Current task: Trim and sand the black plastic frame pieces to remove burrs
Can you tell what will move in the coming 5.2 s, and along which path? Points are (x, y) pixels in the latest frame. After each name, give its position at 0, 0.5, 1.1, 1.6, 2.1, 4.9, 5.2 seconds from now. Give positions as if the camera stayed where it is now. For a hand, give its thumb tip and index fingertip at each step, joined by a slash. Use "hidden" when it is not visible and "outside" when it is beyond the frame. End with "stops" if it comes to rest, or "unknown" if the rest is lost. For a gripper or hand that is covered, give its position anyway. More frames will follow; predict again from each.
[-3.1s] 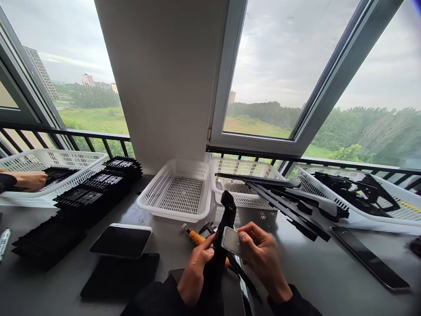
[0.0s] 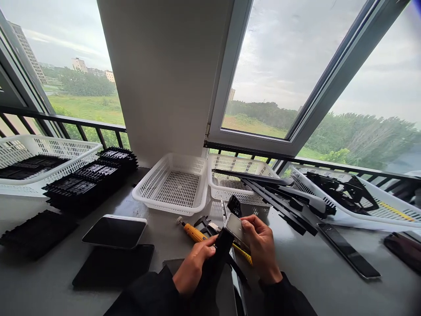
long black plastic frame piece with hooked end: hidden (211, 252) (214, 249) (205, 241) (197, 240) (200, 250) (198, 248)
gray rectangular sanding block: (237, 228) (222, 238) (234, 230) (223, 244) (206, 234) (209, 238) (205, 243)
right hand: (241, 219)/(240, 227) (229, 226)/(229, 235) (239, 220)/(239, 228) (226, 228)/(222, 235) (214, 247)/(204, 244) (223, 251)/(211, 247) (218, 258)/(207, 253)

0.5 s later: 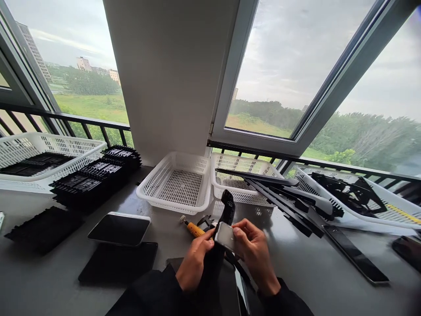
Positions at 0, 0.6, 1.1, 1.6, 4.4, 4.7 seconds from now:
long black plastic frame piece with hooked end: (215, 251) (218, 248) (208, 239) (201, 238) (203, 249) (202, 247)
gray rectangular sanding block: (226, 237) (238, 230) (227, 243) (209, 232) (213, 236) (209, 242)
left hand: (215, 237)/(223, 228) (218, 241)/(227, 232) (205, 231)/(209, 223) (201, 225)/(205, 217) (206, 223)/(212, 229) (206, 222)/(212, 231)
right hand: (233, 225)/(233, 235) (244, 219)/(243, 227) (230, 228)/(226, 234) (218, 246)/(208, 243) (227, 250)/(215, 246) (222, 257)/(211, 252)

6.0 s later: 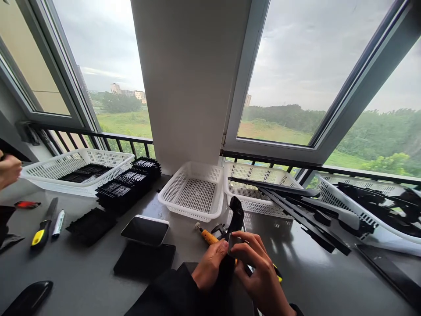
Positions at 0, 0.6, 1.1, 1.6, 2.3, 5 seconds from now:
gray rectangular sanding block: (232, 246) (236, 248) (239, 256) (239, 252) (238, 252) (234, 268)
left hand: (229, 239)/(236, 254) (236, 249)/(243, 243) (244, 264)/(244, 253) stops
right hand: (243, 258)/(233, 257) (238, 256)/(233, 246) (241, 264)/(234, 252) (242, 262)/(233, 248) (245, 262)/(234, 249) (246, 277)/(232, 264)

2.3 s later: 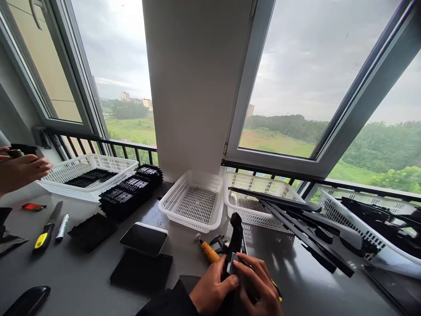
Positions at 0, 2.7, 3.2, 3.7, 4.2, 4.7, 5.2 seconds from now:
long black plastic frame piece with hooked end: (228, 265) hidden hidden (233, 280) (232, 278) (232, 275) (228, 264)
gray rectangular sanding block: (237, 267) (233, 284) (242, 264) (246, 259) (246, 254) (241, 253) (233, 252)
right hand: (245, 278)/(234, 263) (245, 295)/(231, 279) (247, 280)/(237, 265) (250, 271)/(241, 257) (254, 264)/(245, 252) (247, 270)/(237, 253) (244, 265)/(234, 251)

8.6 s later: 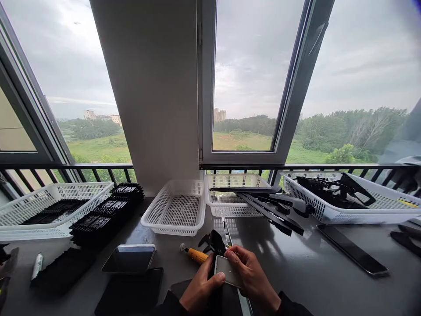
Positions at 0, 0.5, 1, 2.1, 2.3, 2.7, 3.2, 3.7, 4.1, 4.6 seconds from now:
long black plastic frame piece with hooked end: (214, 288) (218, 280) (220, 284) (215, 287) (223, 290) (220, 291) (227, 293) (222, 293) (222, 295) (226, 301)
gray rectangular sanding block: (228, 271) (236, 266) (239, 258) (233, 273) (237, 262) (233, 265) (235, 259) (238, 264) (239, 264) (237, 260)
left hand: (225, 273)/(229, 249) (222, 266)/(230, 249) (225, 275)/(226, 246) (219, 264)/(224, 246) (226, 271)/(233, 259) (225, 268)/(230, 251) (229, 272)/(233, 257) (224, 272)/(231, 259) (226, 273)/(232, 261) (233, 278)/(238, 263)
right hand: (229, 249)/(228, 258) (233, 246)/(233, 257) (237, 241)/(236, 250) (231, 250)/(233, 263) (237, 242)/(237, 255) (234, 245)/(235, 257) (236, 242)/(234, 254) (233, 246)/(233, 260) (233, 245)/(234, 258) (238, 243)/(237, 254)

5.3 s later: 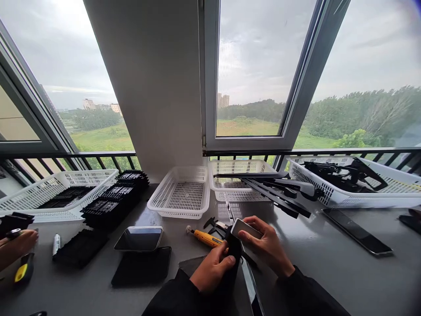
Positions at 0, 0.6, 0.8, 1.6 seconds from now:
gray rectangular sanding block: (245, 231) (237, 231) stops
right hand: (237, 234)/(241, 228) (237, 238)/(237, 234) (238, 243)/(234, 238) (243, 243)/(235, 243)

